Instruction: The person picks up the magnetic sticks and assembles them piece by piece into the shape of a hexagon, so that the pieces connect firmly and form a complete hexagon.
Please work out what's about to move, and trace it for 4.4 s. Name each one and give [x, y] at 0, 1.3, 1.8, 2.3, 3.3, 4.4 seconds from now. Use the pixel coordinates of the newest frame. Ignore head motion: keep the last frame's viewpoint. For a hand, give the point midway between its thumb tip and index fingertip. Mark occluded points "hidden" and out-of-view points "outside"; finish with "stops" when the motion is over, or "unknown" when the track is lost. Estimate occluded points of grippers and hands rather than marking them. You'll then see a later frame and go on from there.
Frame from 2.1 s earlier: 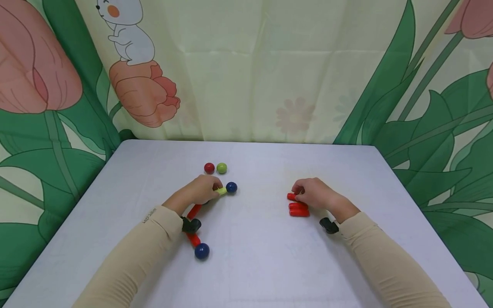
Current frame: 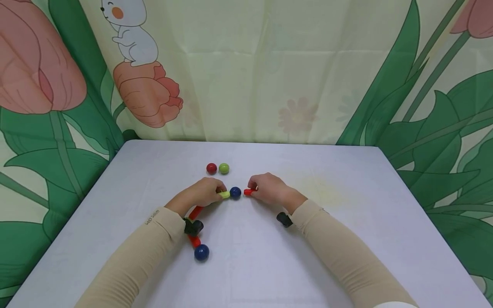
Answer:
magnetic stick and ball chain: [196, 212] [190, 218] [186, 230] [186, 232] stops
red magnetic stick: [250, 192] [231, 183] [220, 184] [222, 187] [222, 192] [222, 192]
green magnetic ball: [224, 169] [224, 169] [224, 169] [224, 169] [223, 168] [238, 175]
left hand: [226, 197] [209, 199] [212, 193] [219, 192] stops
right hand: [252, 193] [254, 189] [252, 190] [249, 188] [228, 167] [240, 174]

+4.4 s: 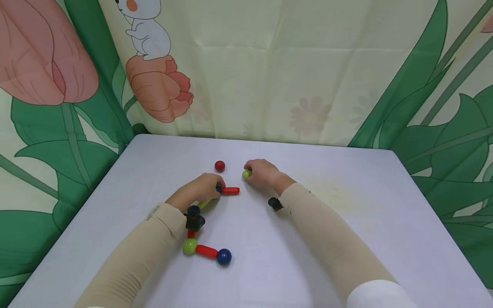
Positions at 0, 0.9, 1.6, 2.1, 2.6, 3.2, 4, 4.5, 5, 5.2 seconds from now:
red magnetic stick: hidden hidden hidden [310, 211] [310, 211] [307, 207] [279, 195] [265, 195] [260, 194] [258, 194]
green magnetic ball: [247, 175] [246, 191] stops
right hand: [249, 174] [248, 191] [256, 189] [292, 194] [314, 205] [311, 206] [281, 198] [267, 197] [262, 195] [260, 194]

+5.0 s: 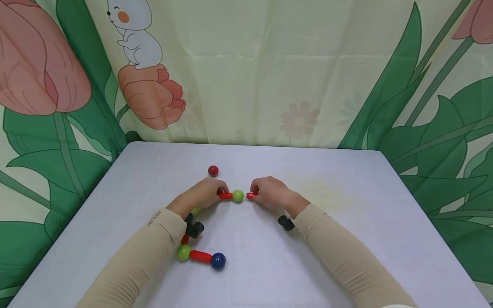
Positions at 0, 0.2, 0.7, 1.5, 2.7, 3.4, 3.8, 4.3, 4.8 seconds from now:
magnetic stick and ball chain: [186, 240] [185, 240] [184, 239] [178, 253] [177, 258] stops
red magnetic stick: [226, 196] [225, 196] [223, 196] [201, 199] [194, 205] stops
red magnetic stick: [253, 196] [250, 196] [248, 194] [225, 186] [221, 188] [222, 190] [222, 191] [223, 191] [223, 196]
green magnetic ball: [238, 196] [238, 196] [235, 195] [213, 193] stops
red magnetic ball: [213, 171] [213, 171] [213, 171] [213, 171] [213, 170] [222, 170] [234, 176] [236, 183] [238, 188]
left hand: [226, 197] [225, 197] [223, 197] [201, 203] [211, 196] [211, 197] [211, 197] [217, 196] [217, 196]
right hand: [254, 197] [252, 197] [251, 195] [253, 189] [217, 168] [222, 173] [235, 176] [237, 184] [240, 189]

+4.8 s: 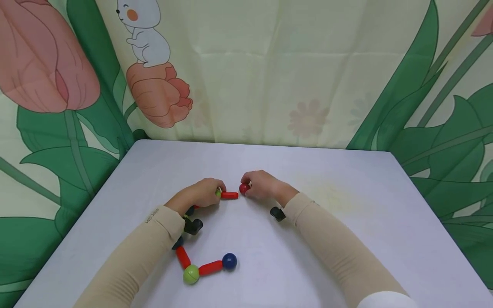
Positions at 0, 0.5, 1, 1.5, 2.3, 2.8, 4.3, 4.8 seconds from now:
magnetic stick and ball chain: [183, 258] [183, 257] [183, 258] [183, 258] [186, 267] stops
red magnetic stick: hidden hidden hidden [311, 219] [298, 214] [279, 212] [248, 215] [246, 214]
red magnetic ball: [244, 188] [245, 194] [243, 196] [243, 195] [240, 193] [240, 203] stops
right hand: [246, 189] [246, 195] [257, 191] [302, 208] [300, 215] [281, 213] [247, 210] [244, 238]

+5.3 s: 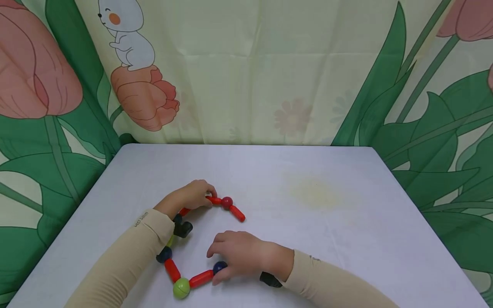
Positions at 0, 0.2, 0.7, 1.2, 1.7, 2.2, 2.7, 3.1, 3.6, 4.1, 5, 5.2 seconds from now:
magnetic stick and ball chain: [173, 270] [174, 268] [189, 260] [200, 257] [209, 256] [217, 255] [223, 252] [241, 242] [250, 242] [252, 238] [262, 216] [261, 206]
red magnetic stick: [185, 210] [185, 210] [183, 210] [184, 211] [185, 215] [187, 218] [187, 219] [193, 227] [199, 237] [199, 237] [220, 245] [236, 249]
red magnetic stick: [214, 201] [214, 201] [214, 200] [214, 201] [213, 202] [213, 203] [212, 203] [209, 206] [210, 209] [211, 211] [212, 222] [217, 229]
red magnetic stick: [237, 214] [237, 215] [235, 212] [234, 211] [236, 212] [237, 211] [237, 209] [236, 201] [235, 201] [235, 201] [227, 198] [221, 201]
green magnetic ball: hidden hidden hidden hidden hidden hidden hidden [195, 214] [197, 222] [197, 223] [207, 236] [219, 247]
red magnetic ball: [226, 203] [227, 203] [226, 203] [226, 203] [226, 204] [225, 203] [224, 202] [221, 200] [220, 202] [220, 203] [217, 207] [216, 214]
left hand: [216, 204] [216, 204] [215, 203] [215, 204] [214, 206] [213, 207] [212, 208] [210, 209] [210, 213] [210, 215] [219, 212] [219, 214]
right hand: [213, 272] [217, 270] [229, 244] [235, 235] [241, 228] [247, 224] [252, 215] [257, 203] [255, 209] [253, 203] [260, 198] [260, 196]

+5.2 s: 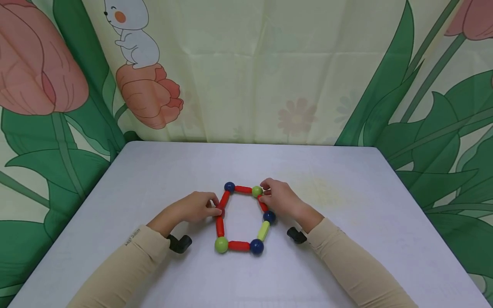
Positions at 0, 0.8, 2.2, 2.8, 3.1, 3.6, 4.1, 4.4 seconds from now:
magnetic stick and ball chain: [263, 204] [261, 201] [262, 197] [263, 196] [264, 197] [272, 195] stops
red magnetic stick: [239, 246] [242, 245] [243, 239] [244, 237] [244, 237] [251, 234] stops
red magnetic stick: [220, 227] [222, 229] [220, 224] [220, 223] [221, 223] [229, 219] stops
red magnetic stick: [224, 199] [224, 199] [223, 195] [223, 197] [223, 196] [232, 193] stops
green magnetic ball: [222, 245] [225, 246] [226, 240] [226, 239] [226, 239] [234, 235] stops
red magnetic ball: [219, 211] [219, 211] [218, 206] [216, 207] [216, 208] [225, 205] stops
left hand: [222, 212] [226, 214] [227, 209] [224, 207] [222, 209] [230, 205] stops
right hand: [263, 194] [268, 208] [269, 205] [273, 205] [272, 206] [281, 205] stops

